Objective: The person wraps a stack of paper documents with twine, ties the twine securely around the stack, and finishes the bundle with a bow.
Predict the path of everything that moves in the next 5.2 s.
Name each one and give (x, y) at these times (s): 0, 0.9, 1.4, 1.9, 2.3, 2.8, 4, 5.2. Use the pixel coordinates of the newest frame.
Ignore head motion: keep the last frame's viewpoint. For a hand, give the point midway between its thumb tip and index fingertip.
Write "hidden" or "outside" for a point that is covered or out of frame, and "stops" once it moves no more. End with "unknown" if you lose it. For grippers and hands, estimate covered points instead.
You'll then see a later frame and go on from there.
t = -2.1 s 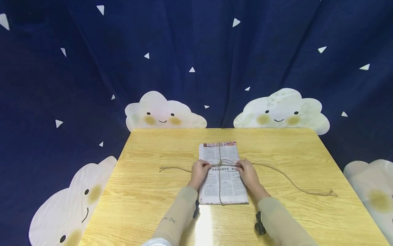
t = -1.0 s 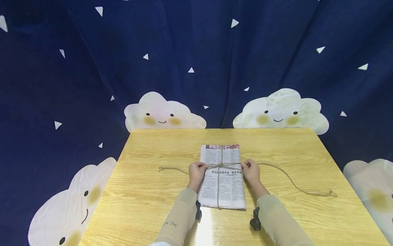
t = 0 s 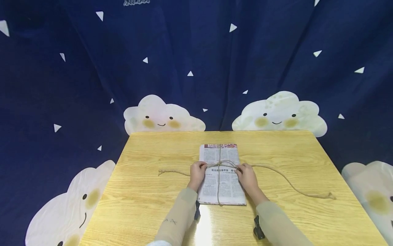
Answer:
left hand: (208, 165) (211, 157) (217, 157) (222, 159) (224, 162) (224, 162) (224, 167) (224, 167)

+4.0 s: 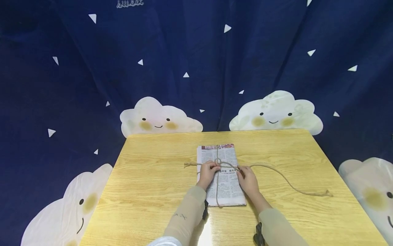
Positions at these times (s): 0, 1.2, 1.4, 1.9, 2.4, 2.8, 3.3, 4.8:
right hand: (241, 168) (276, 178) (274, 178) (263, 160) (236, 156) (234, 161) (239, 164) (241, 169)

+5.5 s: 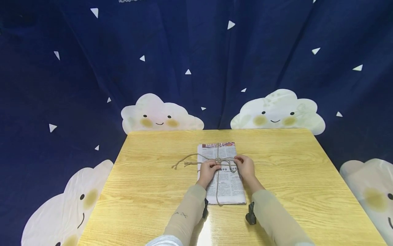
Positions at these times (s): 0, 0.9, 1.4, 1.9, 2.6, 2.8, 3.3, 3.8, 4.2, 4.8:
left hand: (222, 165) (222, 164) (224, 164) (225, 164) (223, 164) (219, 161) (202, 158) (199, 157) (197, 151) (203, 153)

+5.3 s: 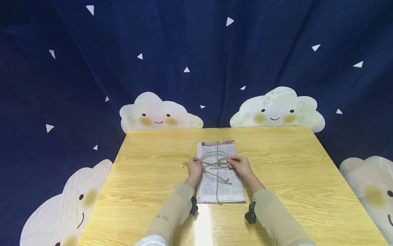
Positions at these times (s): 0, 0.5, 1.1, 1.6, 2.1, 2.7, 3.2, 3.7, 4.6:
left hand: (202, 160) (205, 163) (206, 169) (215, 173) (213, 158) (214, 158) (205, 161) (210, 168) (216, 160)

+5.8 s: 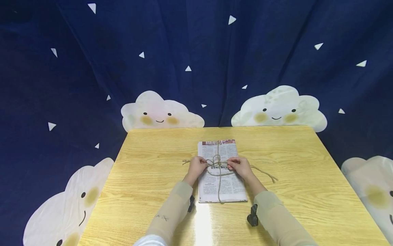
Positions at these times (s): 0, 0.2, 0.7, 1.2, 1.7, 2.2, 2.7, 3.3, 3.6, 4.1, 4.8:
left hand: (209, 164) (210, 166) (213, 168) (218, 170) (218, 161) (222, 154) (222, 159) (216, 160) (216, 161) (218, 163) (218, 164)

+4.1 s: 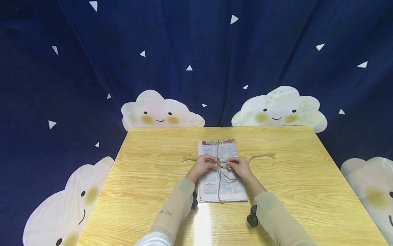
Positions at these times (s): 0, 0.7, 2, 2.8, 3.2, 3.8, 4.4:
right hand: (229, 162) (229, 160) (220, 172) (224, 177) (229, 179) (239, 161) (241, 159)

